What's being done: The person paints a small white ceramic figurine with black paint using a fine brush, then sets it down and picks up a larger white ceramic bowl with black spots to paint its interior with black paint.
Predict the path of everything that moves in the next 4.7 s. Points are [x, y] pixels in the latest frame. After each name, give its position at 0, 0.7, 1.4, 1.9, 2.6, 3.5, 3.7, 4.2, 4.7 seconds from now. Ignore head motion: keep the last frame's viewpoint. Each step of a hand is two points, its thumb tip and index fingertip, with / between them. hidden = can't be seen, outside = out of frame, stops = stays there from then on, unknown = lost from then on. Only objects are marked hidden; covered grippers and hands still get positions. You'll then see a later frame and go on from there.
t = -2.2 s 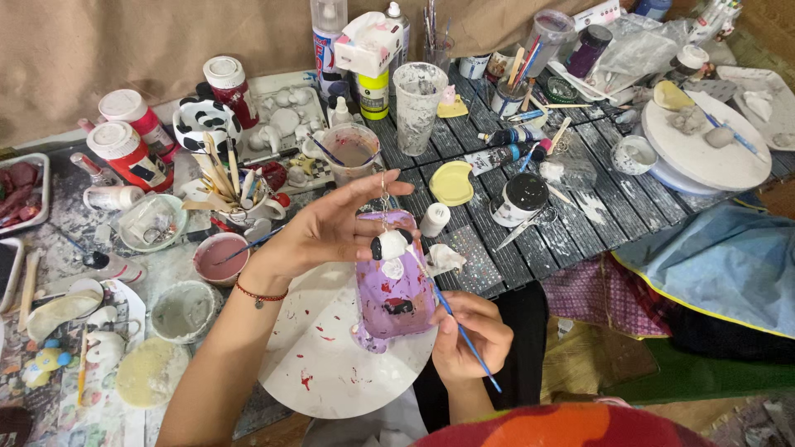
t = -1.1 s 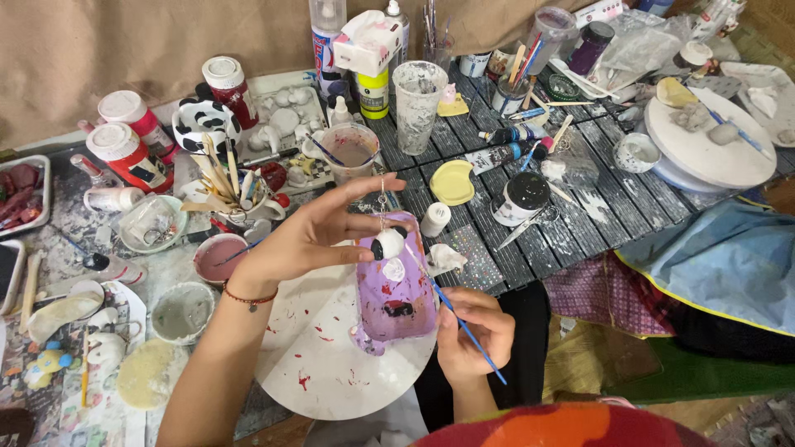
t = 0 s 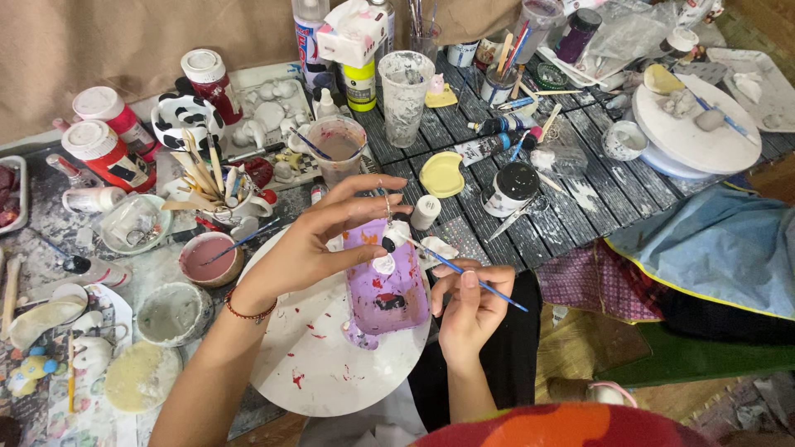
fine blue paintbrush with white-coated tip: [467, 274] [475, 280] [466, 290] [469, 300] [466, 289] [469, 280] [465, 285] [473, 293] [474, 293]
left hand: [381, 259]/[403, 207] [375, 256]/[387, 186] [363, 252]/[380, 167] [364, 250]/[378, 165] [373, 248]/[389, 169] [377, 246]/[389, 167] [376, 245]/[387, 165] [370, 238]/[382, 164] [368, 240]/[378, 156]
right hand: [470, 275]/[476, 275] [484, 273]/[487, 278] [471, 290]/[477, 292] [474, 294]/[481, 297] [469, 290]/[476, 291] [472, 280]/[480, 281] [469, 278]/[476, 283] [478, 281]/[485, 286] [477, 287]/[484, 287]

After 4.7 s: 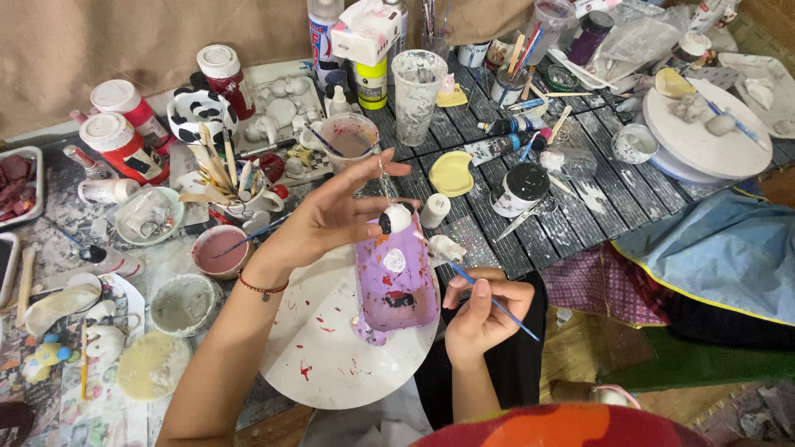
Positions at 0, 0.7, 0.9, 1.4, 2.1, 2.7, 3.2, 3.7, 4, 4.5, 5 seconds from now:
small black-and-white figurine keychain: [395, 219] [395, 218] [393, 218] [410, 207] [411, 208] [413, 209] [408, 214] [407, 218] stops
fine blue paintbrush with white-coated tip: [481, 289] [470, 296] [479, 295] [475, 277] [486, 275] [479, 279] [492, 262] [498, 233] [506, 231] [493, 225] [507, 225]
left hand: [378, 234]/[389, 151] [379, 225]/[389, 143] [374, 226]/[389, 140] [386, 208]/[391, 169] [383, 203]/[391, 167] [385, 205]/[392, 171] [387, 208]/[385, 165] [386, 205]/[392, 171] stops
right hand: [484, 283]/[491, 284] [476, 292]/[484, 291] [489, 297]/[496, 296] [478, 279]/[487, 278] [489, 276]/[500, 277] [478, 277]/[492, 273] [494, 257]/[503, 258] [486, 227]/[496, 226] [506, 220]/[516, 223] [487, 219]/[496, 221] [508, 213]/[518, 215]

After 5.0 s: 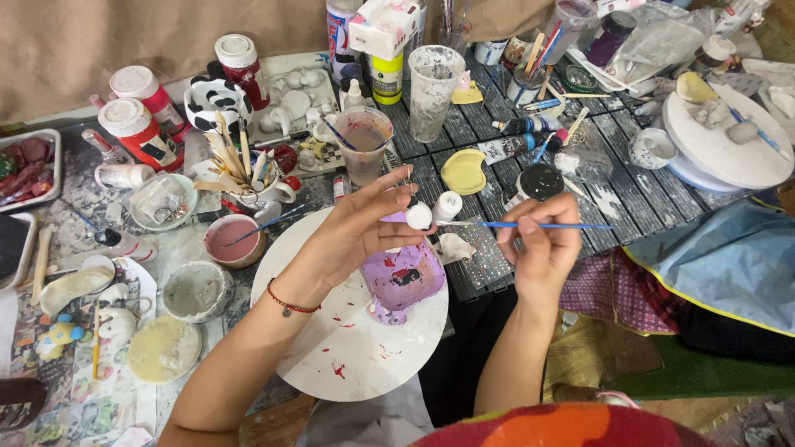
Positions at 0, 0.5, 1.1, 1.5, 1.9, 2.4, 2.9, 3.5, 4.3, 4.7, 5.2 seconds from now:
small black-and-white figurine keychain: [419, 216] [418, 218] [417, 216] [416, 215] [416, 216] [418, 216] [417, 216] [413, 217] [416, 221] [411, 214] [397, 193]
fine blue paintbrush with white-coated tip: [523, 225] [515, 233] [516, 223] [517, 219] [516, 220] [515, 226] [512, 232] [516, 234] [519, 236] [514, 232] [487, 203]
left hand: [397, 200]/[408, 171] [397, 201]/[409, 173] [399, 202]/[404, 168] [397, 200]/[406, 166] [398, 201]/[406, 166] [400, 203]/[406, 165] [400, 203]/[405, 165] [399, 208]/[399, 165] [402, 208]/[406, 169] [395, 199]/[404, 163] [375, 181]/[383, 140]
right hand: [525, 213]/[535, 215] [515, 222]/[527, 224] [515, 211]/[525, 215] [520, 211]/[529, 213] [513, 211]/[525, 214] [512, 217]/[523, 220] [497, 227]/[511, 225] [520, 225]/[528, 230] [523, 226]/[532, 230] [521, 220]/[531, 224] [503, 202]/[495, 201]

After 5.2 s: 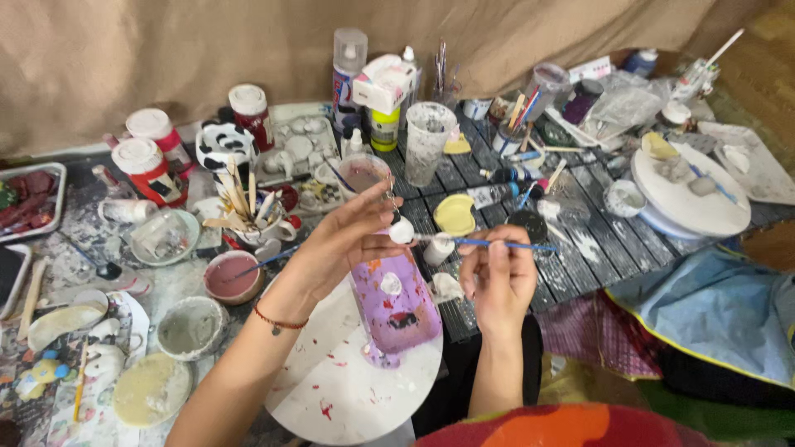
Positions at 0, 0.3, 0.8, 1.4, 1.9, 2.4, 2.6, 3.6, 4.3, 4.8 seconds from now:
small black-and-white figurine keychain: [401, 230] [407, 230] [416, 237] [406, 219] [391, 196] [400, 204] [417, 219] [421, 229] stops
fine blue paintbrush with white-coated tip: [484, 242] [480, 239] [516, 223] [515, 212] [479, 225] [485, 275] [484, 299] [458, 320] stops
left hand: [382, 219]/[390, 182] [385, 215]/[401, 185] [390, 222]/[414, 198] [382, 214]/[401, 183] [366, 199]/[390, 166] [374, 210]/[394, 168] [387, 223]/[400, 175] [393, 234]/[407, 187] stops
right hand: [499, 242]/[492, 241] [496, 237]/[484, 237] [537, 221]/[524, 220] [522, 212]/[524, 216] [490, 227]/[492, 224] [486, 271]/[504, 271] [484, 293]/[506, 294] [450, 318]/[478, 322] [443, 321]/[466, 323] [447, 320]/[472, 325]

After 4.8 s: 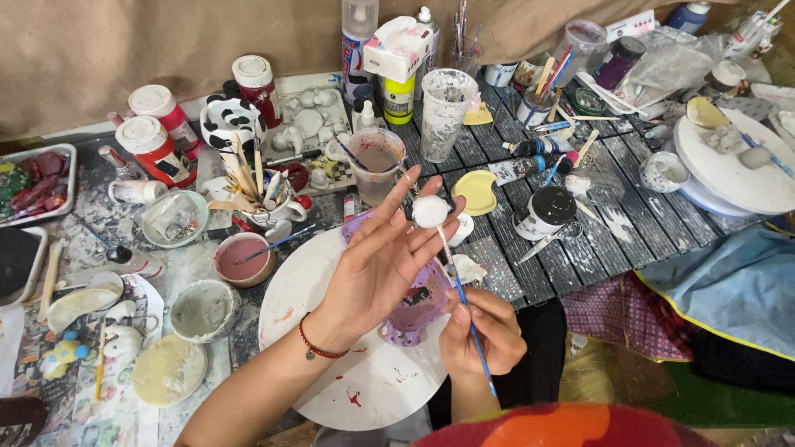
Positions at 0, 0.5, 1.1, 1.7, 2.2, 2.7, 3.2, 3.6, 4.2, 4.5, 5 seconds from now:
small black-and-white figurine keychain: [430, 211] [428, 210] [436, 214] [435, 214] [433, 214] [442, 223] stops
fine blue paintbrush with white-coated tip: [467, 310] [493, 298] [497, 289] [502, 297] [497, 306] [500, 280] [506, 280] [507, 304] [495, 315] [488, 314] [501, 314]
left hand: [400, 215]/[418, 165] [400, 214]/[408, 183] [405, 215]/[417, 186] [404, 214]/[415, 187] [409, 218]/[406, 175] [418, 229]/[412, 179] [425, 232]/[412, 179] [416, 226]/[411, 182] [418, 227]/[407, 182] [417, 226]/[407, 183] [413, 225]/[412, 187]
right hand: [460, 309]/[486, 314] [487, 295]/[499, 290] [493, 282]/[508, 284] [503, 291]/[516, 293] [491, 290]/[506, 296] [504, 271]/[507, 277] [513, 270]/[511, 278] [504, 288]/[514, 295] [480, 299]/[504, 302] [472, 300]/[498, 301] [491, 299]/[515, 304]

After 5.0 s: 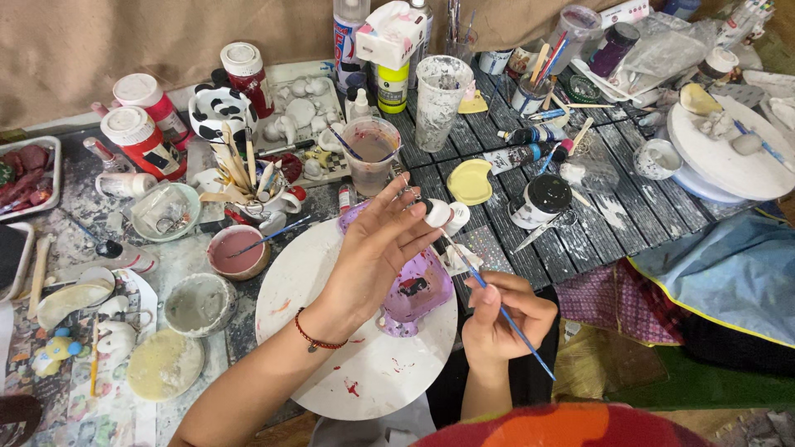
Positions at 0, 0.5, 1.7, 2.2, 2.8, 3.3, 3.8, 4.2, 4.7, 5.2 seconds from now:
small black-and-white figurine keychain: [436, 212] [436, 214] [437, 216] [436, 216] [443, 225] [440, 232] [417, 208] [419, 205] [399, 215] [393, 239]
fine blue paintbrush with white-coated tip: [497, 304] [489, 304] [498, 307] [496, 309] [528, 329] [542, 313] [535, 305] [533, 304] [498, 283] [461, 268]
left hand: [408, 215]/[407, 177] [409, 214]/[408, 181] [409, 208]/[415, 184] [410, 209]/[413, 185] [423, 224]/[412, 174] [440, 258]/[460, 200] [414, 229]/[433, 170] [418, 226]/[433, 171] [393, 235]/[415, 174] [381, 248]/[415, 197]
right hand: [487, 289]/[511, 293] [476, 286]/[500, 290] [489, 291]/[512, 295] [489, 291]/[510, 297] [527, 307]/[541, 312] [550, 299]/[555, 304] [539, 290]/[546, 296] [535, 289]/[542, 297] [489, 274]/[492, 277] [445, 265]/[450, 267]

